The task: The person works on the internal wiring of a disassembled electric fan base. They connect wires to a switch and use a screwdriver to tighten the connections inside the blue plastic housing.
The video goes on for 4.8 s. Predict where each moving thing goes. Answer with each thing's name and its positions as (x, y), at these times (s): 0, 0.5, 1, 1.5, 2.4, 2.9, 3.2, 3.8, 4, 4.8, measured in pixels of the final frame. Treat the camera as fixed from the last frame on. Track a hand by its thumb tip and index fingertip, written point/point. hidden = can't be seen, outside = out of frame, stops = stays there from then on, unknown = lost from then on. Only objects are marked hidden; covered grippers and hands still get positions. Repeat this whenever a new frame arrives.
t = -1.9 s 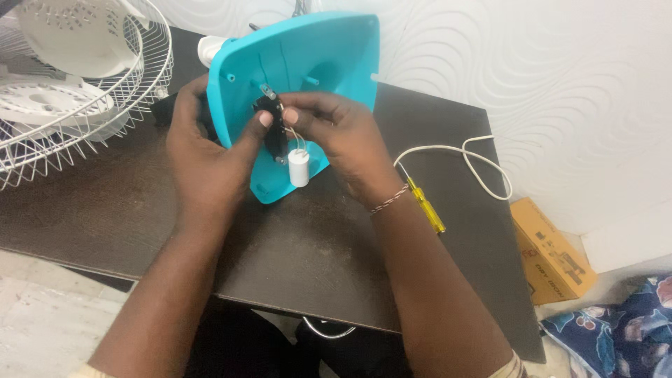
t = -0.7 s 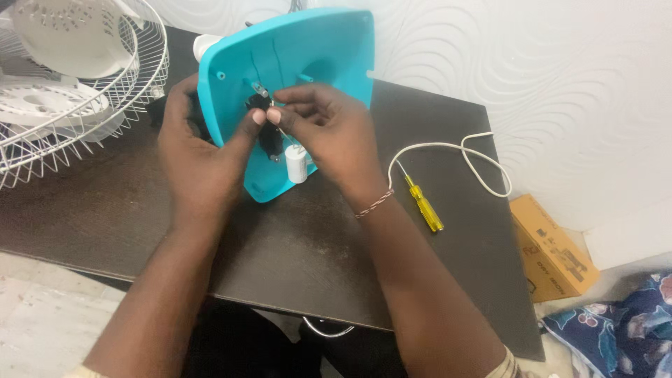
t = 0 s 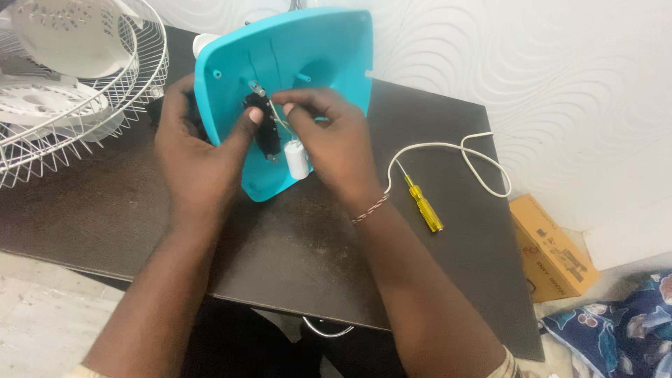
left hand: (256, 115)/(214, 82) (260, 113)/(215, 78) (255, 114)/(212, 77) (254, 115)/(211, 78) (263, 121)/(217, 83) (265, 123)/(224, 89) (266, 123)/(225, 89) (264, 124)/(208, 79) (257, 128)/(217, 78) (283, 136)/(271, 121)
right hand: (286, 109)/(279, 97) (311, 114)/(299, 99) (295, 122)/(292, 121) (302, 114)/(304, 110) (287, 119)/(289, 110) (282, 121)/(286, 110) (280, 122)/(283, 110) (285, 119)/(288, 108) (296, 118)/(297, 110) (290, 129)/(290, 119)

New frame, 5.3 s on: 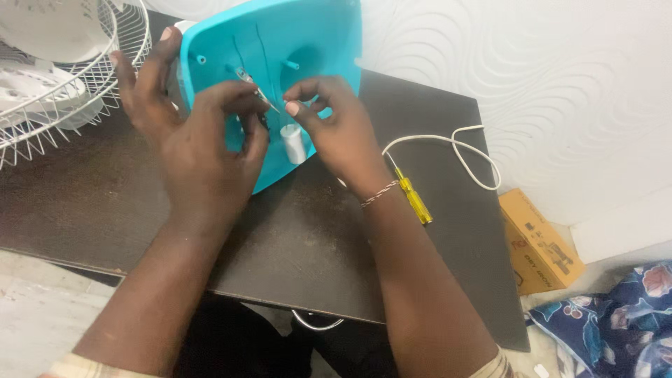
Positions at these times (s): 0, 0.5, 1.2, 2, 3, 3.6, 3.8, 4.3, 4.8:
left hand: (250, 117)/(251, 101) (261, 114)/(250, 76) (257, 123)/(245, 80) (256, 130)/(254, 120) (249, 129)/(248, 133) (237, 117)/(243, 111) (232, 110)/(237, 99) stops
right hand: (287, 108)/(289, 96) (282, 107)/(281, 95) (274, 107)/(273, 94) (279, 107)/(279, 98) (275, 112)/(274, 106) (276, 105)/(281, 95) (273, 103)/(278, 91) (272, 103)/(270, 93) (272, 101)/(270, 92)

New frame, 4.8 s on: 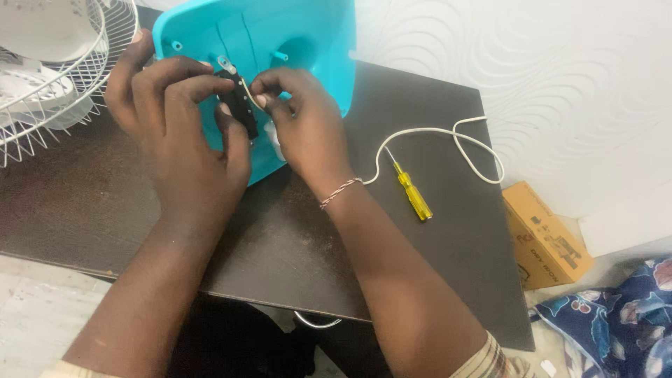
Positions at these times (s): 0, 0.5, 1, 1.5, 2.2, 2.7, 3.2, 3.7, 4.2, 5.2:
left hand: (215, 108)/(219, 98) (215, 110)/(220, 97) (218, 108)/(219, 99) (224, 110)/(226, 103) (232, 114)/(237, 107) (245, 127)/(239, 128) (241, 122)/(233, 136) (241, 123)/(235, 127) (235, 119)/(230, 130) (217, 107)/(217, 97)
right hand: (261, 96)/(258, 86) (260, 100)/(258, 88) (259, 100)/(258, 86) (258, 100)/(255, 89) (262, 96)/(266, 85) (261, 104)/(260, 93) (256, 117)/(261, 103) (260, 112)/(264, 97) (268, 99)/(270, 84) (263, 98)/(258, 86)

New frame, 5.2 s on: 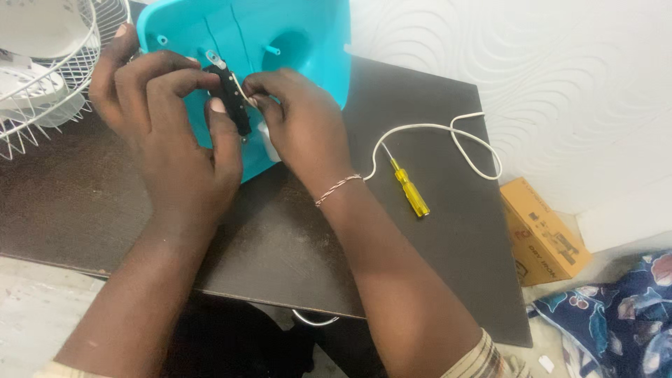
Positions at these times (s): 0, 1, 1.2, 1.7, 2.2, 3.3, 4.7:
left hand: (206, 103)/(205, 93) (210, 103)/(206, 92) (221, 108)/(220, 100) (217, 109)/(221, 100) (220, 109)/(219, 100) (223, 106)/(218, 100) (217, 108)/(211, 95)
right hand: (254, 94)/(249, 82) (258, 96)/(250, 82) (259, 95)/(252, 82) (252, 100)/(246, 91) (244, 99)/(247, 94) (250, 100)/(257, 85) (266, 151)/(280, 119)

